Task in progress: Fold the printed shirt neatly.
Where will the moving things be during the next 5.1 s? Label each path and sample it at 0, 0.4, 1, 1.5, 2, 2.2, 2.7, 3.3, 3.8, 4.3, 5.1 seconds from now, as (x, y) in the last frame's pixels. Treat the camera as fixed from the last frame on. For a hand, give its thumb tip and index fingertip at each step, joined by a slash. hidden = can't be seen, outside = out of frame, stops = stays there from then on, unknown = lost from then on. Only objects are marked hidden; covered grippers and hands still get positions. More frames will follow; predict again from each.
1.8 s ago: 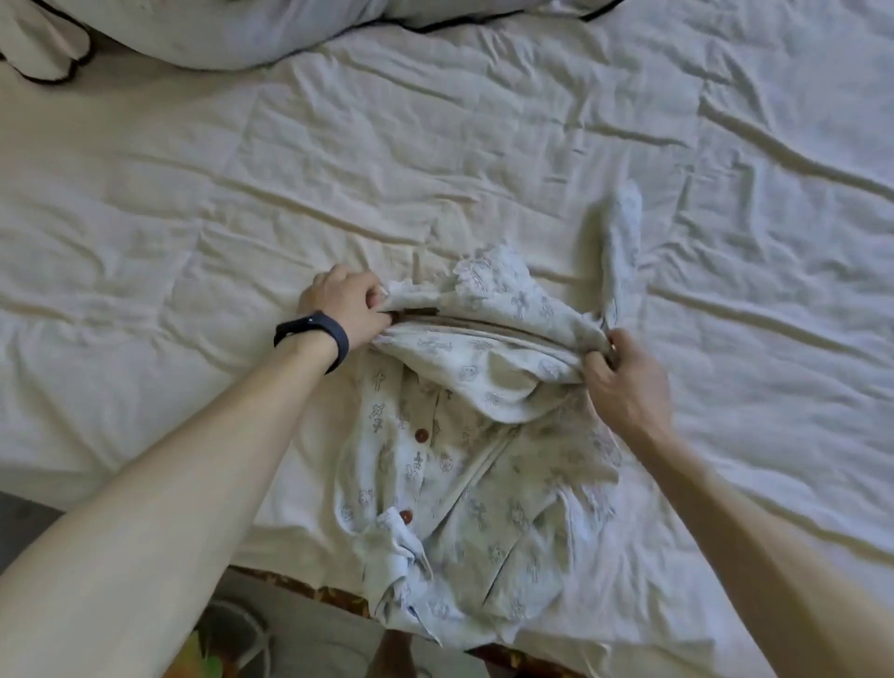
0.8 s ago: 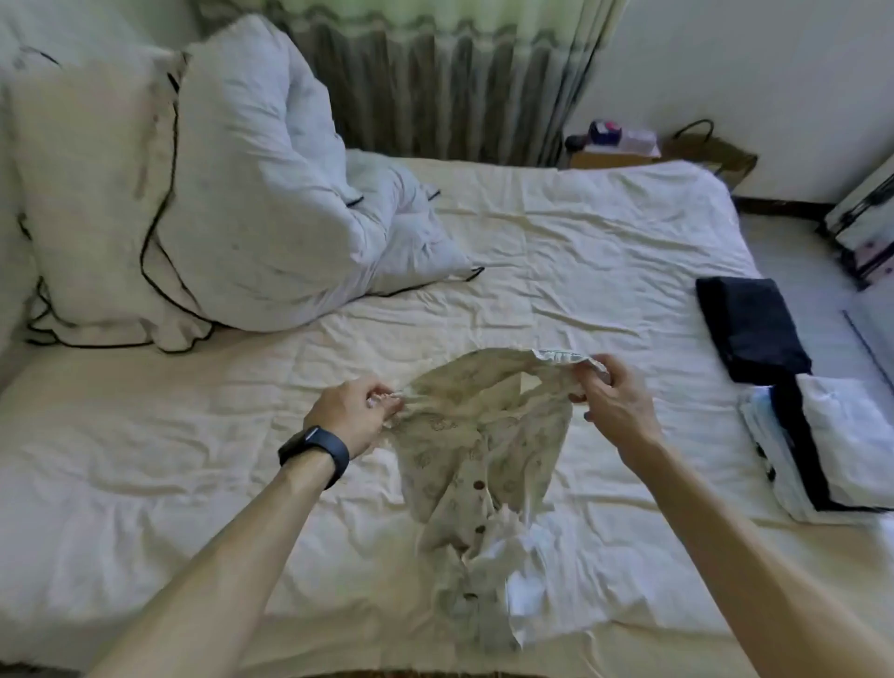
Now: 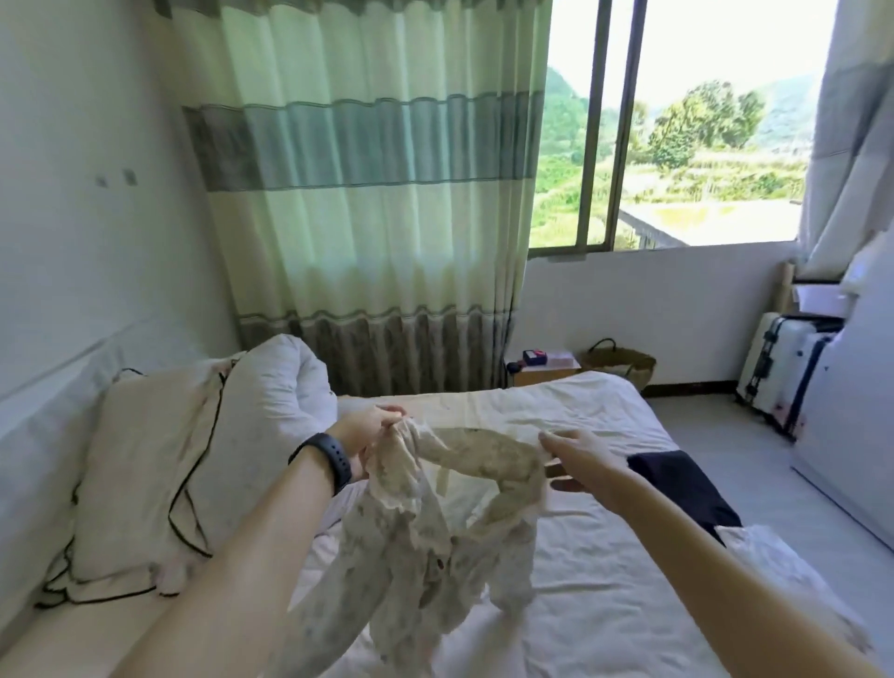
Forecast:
pale printed button-up shirt: (426, 538) (462, 589) outside outside outside (465, 659) outside outside outside outside (517, 647)
left hand: (398, 420)/(410, 421) (423, 472)/(417, 482) (428, 600)/(420, 617) (433, 649)/(426, 621) (399, 590)/(388, 606) (403, 559)/(407, 585) (394, 642)/(401, 638) (435, 606)/(419, 608) (412, 628)/(341, 624) outside (430, 501)/(421, 506)
right hand: (541, 434)/(532, 453) (562, 515)/(539, 522) (564, 575)/(567, 600) (564, 644)/(563, 617) (544, 567)/(559, 578) (549, 522)/(565, 552) (565, 548)/(588, 588) (643, 588)/(680, 627) (701, 663)/outside outside (577, 496)/(592, 508)

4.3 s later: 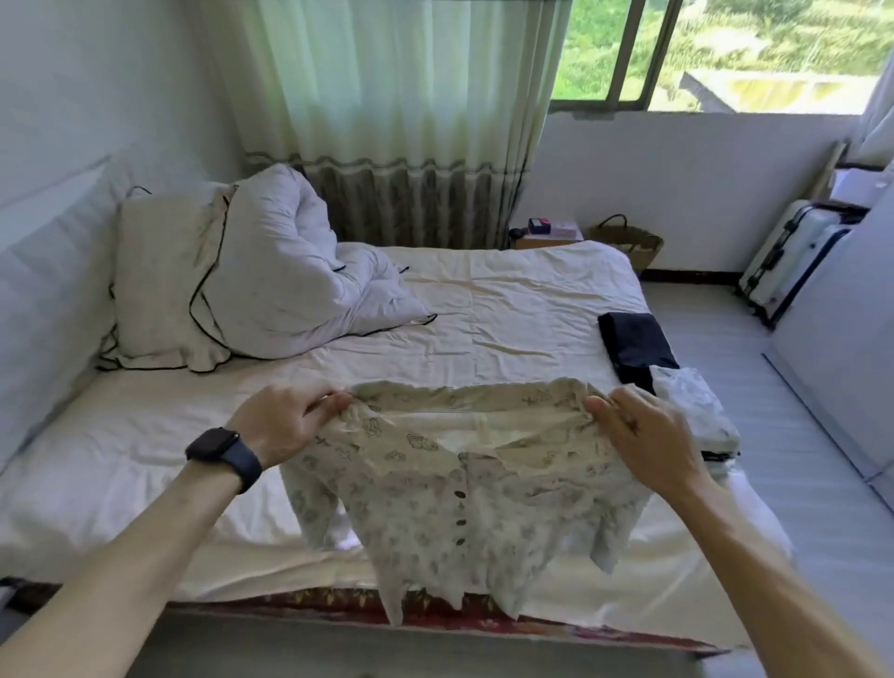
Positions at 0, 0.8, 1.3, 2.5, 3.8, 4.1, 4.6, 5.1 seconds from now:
pale printed button-up shirt: (464, 496) (447, 406) (447, 446) (453, 448) (450, 459) (455, 465) stops
left hand: (350, 395)/(343, 401) (396, 305)/(389, 311) (405, 370)/(406, 375) (398, 564)/(396, 516) (338, 570)/(339, 564) (340, 578)/(348, 545) (399, 557)/(426, 533) (427, 596)/(433, 584)
right hand: (593, 397)/(625, 422) (519, 313)/(531, 326) (504, 385)/(507, 386) (483, 560)/(505, 523) (545, 575)/(534, 559) (546, 574)/(549, 557) (477, 568)/(477, 546) (477, 597)/(468, 585)

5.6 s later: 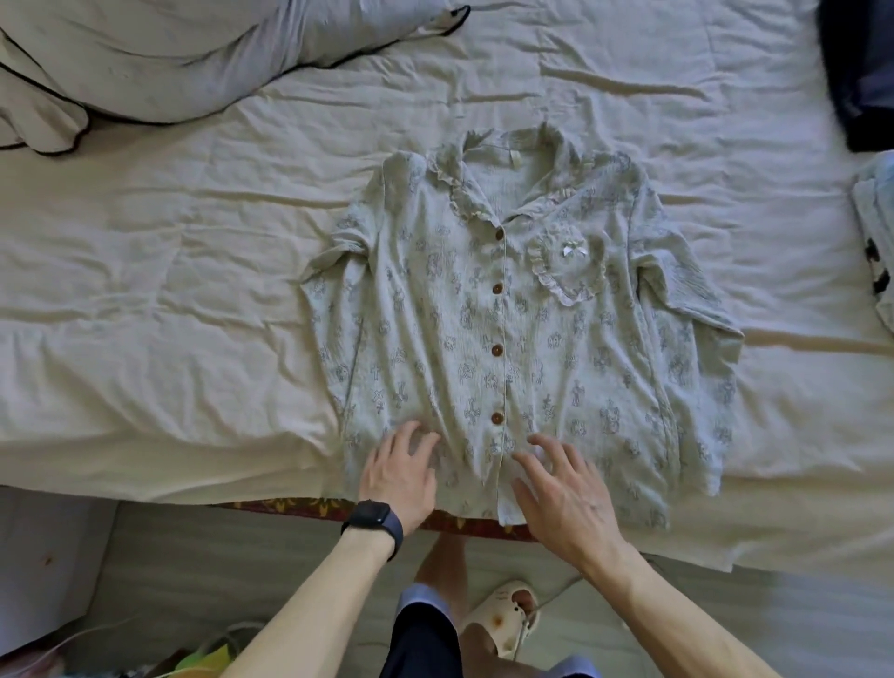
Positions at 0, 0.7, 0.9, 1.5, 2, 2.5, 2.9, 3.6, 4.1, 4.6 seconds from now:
pale printed button-up shirt: (510, 335) (490, 301) (467, 276) (464, 263) (379, 221) (375, 217) (334, 176) (523, 310) (535, 313) (510, 305)
left hand: (430, 465)/(434, 435) (326, 334)/(321, 322) (203, 228)/(212, 217) (170, 268)/(165, 268) (128, 219)/(135, 244) (116, 224)/(122, 240) (201, 149)/(203, 132) (430, 380)/(422, 336) (421, 370)/(402, 340) (389, 265)/(399, 238)
right hand: (523, 485)/(523, 460) (393, 346)/(405, 288) (393, 346)/(406, 288) (365, 278)/(377, 270) (230, 239)/(240, 233) (246, 223)/(266, 209) (290, 138)/(291, 187) (603, 404)/(595, 389) (630, 428)/(642, 406) (454, 202)/(471, 199)

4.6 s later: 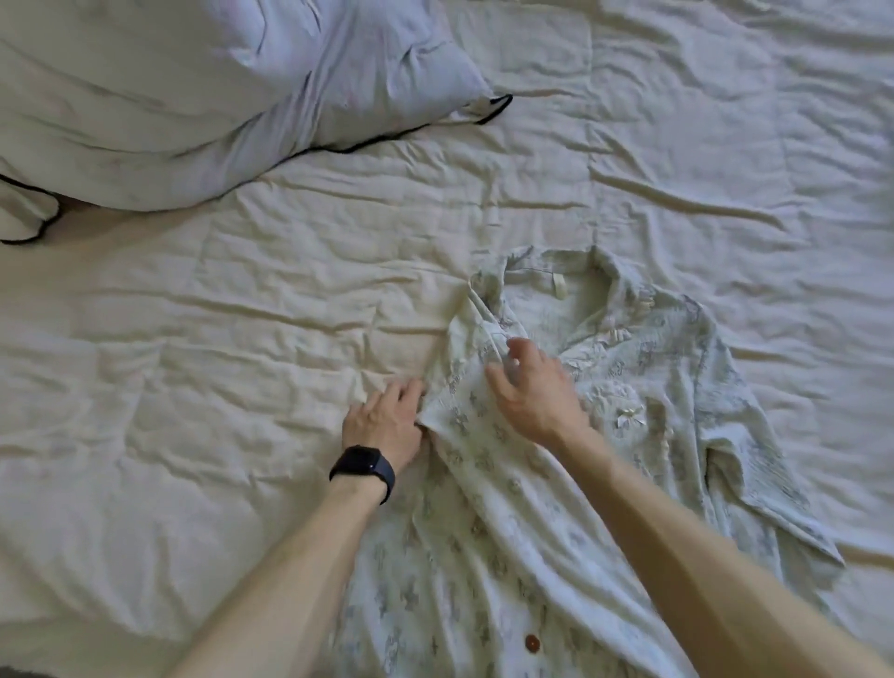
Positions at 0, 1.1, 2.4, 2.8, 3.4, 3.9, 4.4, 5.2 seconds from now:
pale printed button-up shirt: (552, 496) (516, 450) (544, 488) (524, 462) (515, 453) (542, 465) (582, 470) (698, 515)
left hand: (404, 417)/(417, 380) (374, 401)/(373, 410) (399, 397)/(390, 401) (373, 396)/(375, 403) (382, 388)/(377, 388) (476, 365)/(472, 322) (610, 528)/(617, 466) (726, 497)/(697, 467)
right hand: (488, 363)/(507, 346) (429, 300)/(453, 299) (444, 318)/(472, 311) (481, 295)/(475, 309) (433, 258)/(441, 271) (530, 599)/(554, 547) (756, 643)/(819, 657) outside

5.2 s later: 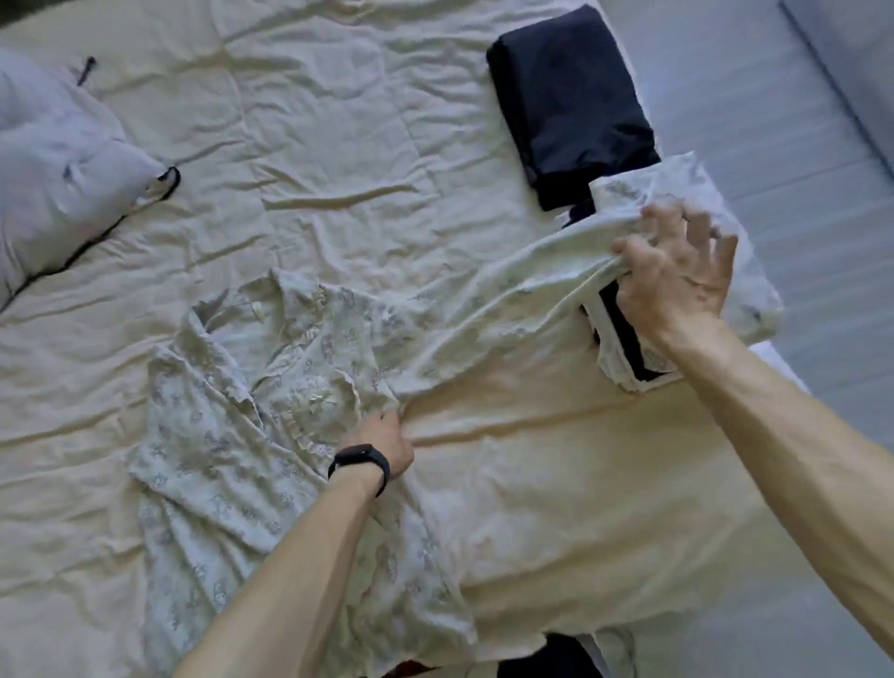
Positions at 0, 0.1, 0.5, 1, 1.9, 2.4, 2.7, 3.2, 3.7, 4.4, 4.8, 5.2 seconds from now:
pale printed button-up shirt: (307, 468) (309, 456) (326, 441) (292, 476) (268, 481) (257, 472) (271, 441) (286, 429) (288, 428) (281, 452) (283, 466) (283, 459)
left hand: (400, 431)/(393, 414) (413, 397)/(410, 395) (486, 360)/(474, 337) (429, 294)/(455, 337) (183, 621)/(175, 585) (281, 363)/(273, 343) (311, 340)/(296, 343) (342, 311)/(333, 298) (351, 307)/(351, 306) (303, 499)/(290, 459) (276, 570)/(254, 522) (176, 611)/(163, 618)
right hand: (648, 273)/(627, 257) (633, 289)/(623, 268) (630, 255)/(686, 222) (425, 395)/(414, 365) (331, 570)/(347, 526) (342, 408)/(347, 421) (369, 410)/(369, 415) (397, 405)/(396, 412) (403, 402)/(404, 409) (320, 361)/(334, 322) (293, 473)/(302, 415) (241, 545)/(245, 492)

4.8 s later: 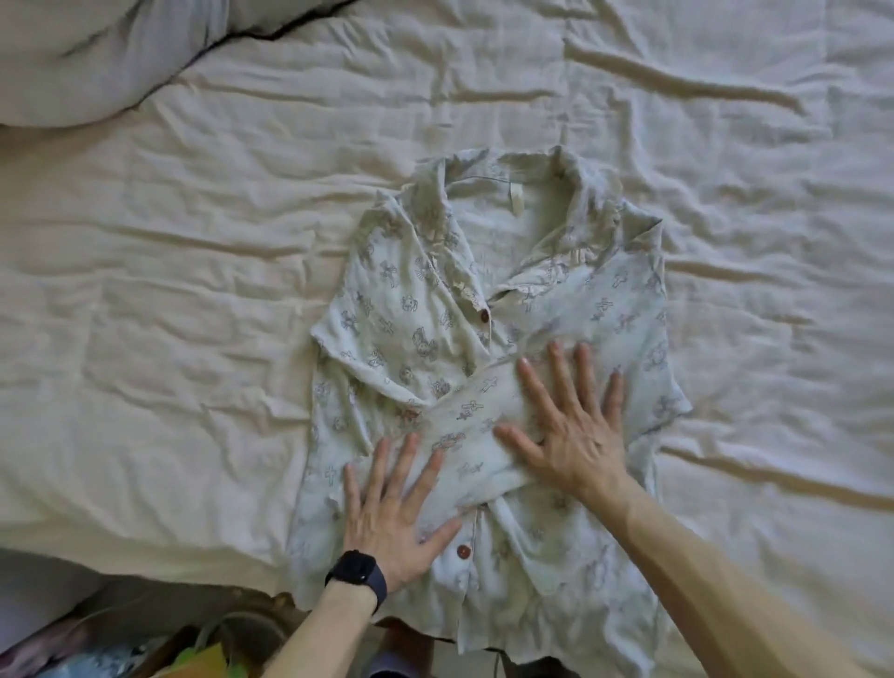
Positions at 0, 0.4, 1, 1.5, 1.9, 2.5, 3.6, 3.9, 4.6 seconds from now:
pale printed button-up shirt: (489, 405) (495, 398) (482, 425) (474, 457) (475, 472) (476, 486) outside outside (489, 456)
left hand: (453, 518)/(432, 450) (324, 507)/(301, 502) (311, 561)/(297, 557) (312, 579)/(297, 570) (307, 579)/(293, 556) (298, 597)/(296, 595) outside outside (332, 326)/(326, 316)
right hand: (505, 420)/(532, 356) (435, 482)/(450, 422) (417, 585)/(418, 525) (426, 633)/(420, 564) (437, 638)/(439, 579) (609, 666)/(624, 661) outside outside (690, 401)/(703, 376)

